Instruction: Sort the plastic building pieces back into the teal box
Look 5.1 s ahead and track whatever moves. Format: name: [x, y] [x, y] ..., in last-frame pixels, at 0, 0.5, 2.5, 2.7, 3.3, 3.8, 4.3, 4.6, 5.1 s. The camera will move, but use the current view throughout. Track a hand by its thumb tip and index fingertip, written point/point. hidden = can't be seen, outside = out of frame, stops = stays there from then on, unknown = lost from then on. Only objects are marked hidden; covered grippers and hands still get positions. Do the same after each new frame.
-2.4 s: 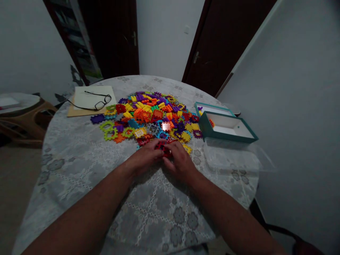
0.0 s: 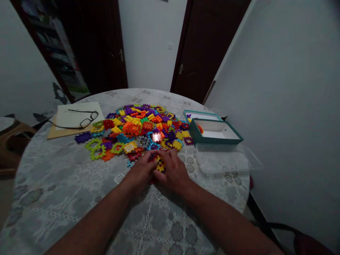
stack of colorful building pieces: [155, 159] [160, 161] hidden [202, 131] stops
yellow square tile: hidden hidden hidden hidden hidden [172, 147] [150, 159] [145, 154] [149, 160]
left hand: [160, 162]/[161, 151] [162, 160]/[161, 147] [157, 157]/[160, 158] [151, 154]/[154, 154] [146, 152]/[150, 151] [151, 153]/[152, 150] [152, 154]/[152, 153] [147, 151]/[145, 149] [150, 160]/[153, 153]
right hand: [154, 170]/[156, 152] [164, 164]/[162, 151] unknown

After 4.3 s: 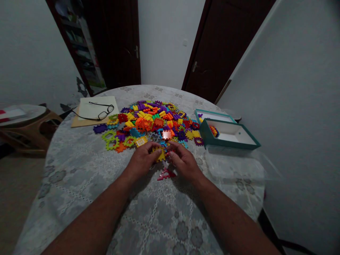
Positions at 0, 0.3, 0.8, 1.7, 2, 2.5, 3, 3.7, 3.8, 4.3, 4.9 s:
yellow square tile: [160, 154] [156, 149] [159, 156] [163, 179] [162, 177] [169, 158] [164, 157] [160, 152] stops
blue lattice piece: hidden [181, 145] [184, 147] [167, 155] [159, 148] [161, 152] hidden hidden hidden hidden hidden
purple frame piece: hidden hidden hidden hidden hidden hidden hidden [174, 151] [174, 151] [172, 149] [162, 150]
left hand: [162, 150]/[162, 149] [157, 146]/[155, 144] [159, 156]/[163, 149] [166, 156]/[169, 154] [156, 146]/[156, 145] [161, 152]/[163, 149] [167, 156]/[169, 152] [159, 150]/[161, 144] [159, 150]/[161, 144] [160, 150]/[162, 143] [161, 149]/[163, 142]
right hand: [171, 153]/[167, 143] [182, 150]/[182, 143] [187, 149]/[186, 144] [171, 150]/[172, 158] [161, 178]/[165, 170] [169, 165]/[167, 151] [165, 164]/[159, 150] [180, 149]/[178, 147] [178, 149]/[178, 149] [175, 148]/[178, 153] [177, 147]/[176, 150]

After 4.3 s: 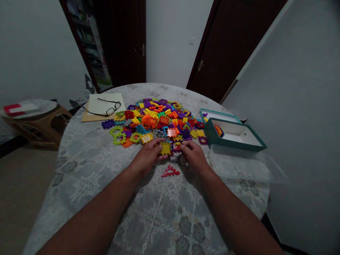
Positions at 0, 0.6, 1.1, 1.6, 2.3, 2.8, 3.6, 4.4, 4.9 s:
purple frame piece: [177, 147] [167, 147] [163, 145] hidden hidden hidden hidden hidden hidden
yellow square tile: hidden hidden [190, 146] [170, 150] [155, 139] [155, 140] [161, 149] [159, 145] hidden
yellow-green toothed tile: hidden [179, 139] [179, 139] [179, 139] [179, 139] [179, 139] [179, 139] [181, 140] [166, 148]
left hand: [164, 147]/[167, 140] [166, 145]/[168, 139] [161, 143]/[163, 136] [167, 146]/[170, 141] [155, 137]/[155, 131] [156, 138]/[155, 132] [167, 145]/[165, 139] [164, 145]/[162, 137] [164, 143]/[166, 138]
right hand: [179, 146]/[182, 150] [181, 145]/[180, 147] [190, 149]/[191, 144] [172, 158]/[168, 147] [170, 152]/[171, 144] [171, 152]/[170, 147] [171, 154]/[170, 146] [182, 145]/[182, 141] [168, 155]/[167, 147]

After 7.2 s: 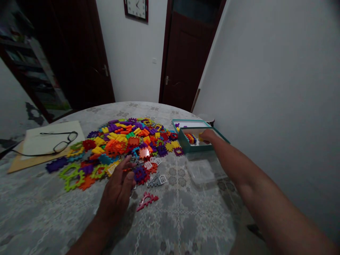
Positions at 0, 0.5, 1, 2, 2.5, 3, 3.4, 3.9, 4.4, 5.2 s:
orange square tile: [144, 152] [144, 152] [144, 152] [144, 152] [143, 154] [151, 164] [139, 176] [126, 174] hidden hidden
purple square tile: [140, 174] [140, 174] [140, 174] [140, 174] [140, 174] [140, 174] [140, 173] [141, 173] [136, 172] [127, 170]
left hand: [132, 171]/[130, 158] [134, 171]/[133, 159] [137, 172]/[139, 163] [128, 169]/[132, 166] [126, 170]/[131, 165] [128, 170]/[134, 167] [137, 175]/[140, 166] [129, 169]/[128, 163] [135, 173]/[136, 161] [127, 177]/[129, 160]

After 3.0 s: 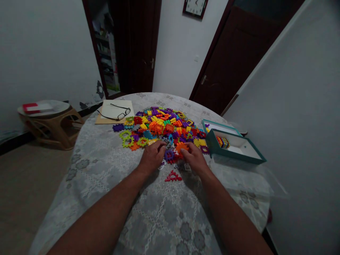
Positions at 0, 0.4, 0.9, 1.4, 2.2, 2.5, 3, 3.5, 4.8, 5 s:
orange square tile: [182, 149] [172, 154] [163, 148] hidden hidden hidden hidden hidden hidden hidden
purple square tile: [169, 155] [170, 154] [170, 153] [169, 150] [163, 146] [164, 148] hidden hidden hidden hidden
red square tile: hidden hidden hidden hidden [172, 158] [172, 160] [173, 155] [165, 150] stops
left hand: [165, 146]/[168, 146] [171, 153]/[173, 147] [165, 146]/[164, 141] [170, 150]/[170, 142] [163, 151]/[166, 139] [164, 152]/[167, 140] [171, 158]/[175, 146] [166, 153]/[168, 142] [165, 151]/[167, 142] [165, 150]/[167, 142]
right hand: [181, 149]/[180, 147] [176, 155]/[172, 146] [172, 159]/[171, 150] [170, 157]/[170, 147] [173, 160]/[174, 153] [178, 157]/[175, 157] [178, 152]/[178, 152] [190, 150]/[187, 148] [186, 152]/[183, 156] [178, 157]/[179, 155]

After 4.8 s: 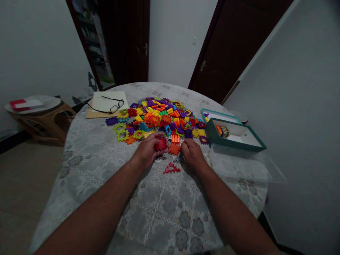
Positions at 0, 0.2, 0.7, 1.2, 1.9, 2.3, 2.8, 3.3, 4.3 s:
orange square tile: [174, 149] [173, 149] [175, 145] [165, 145] [158, 138] [156, 137] [159, 140] [167, 144] [171, 144]
gray lattice piece: hidden hidden hidden hidden hidden [164, 150] [178, 147] [174, 147] [170, 146]
left hand: [161, 143]/[164, 134] [161, 143]/[164, 134] [163, 143]/[166, 136] [166, 149]/[169, 137] [158, 141]/[159, 130] [158, 140]/[158, 128] [161, 143]/[162, 132] [170, 149]/[171, 137] [175, 153]/[175, 136]
right hand: [184, 144]/[181, 147] [176, 149]/[177, 146] [180, 143]/[177, 142] [181, 143]/[178, 142] [179, 148]/[179, 141] [164, 154]/[165, 146] [183, 143]/[177, 142] [176, 140]/[177, 141] [171, 147]/[169, 143]

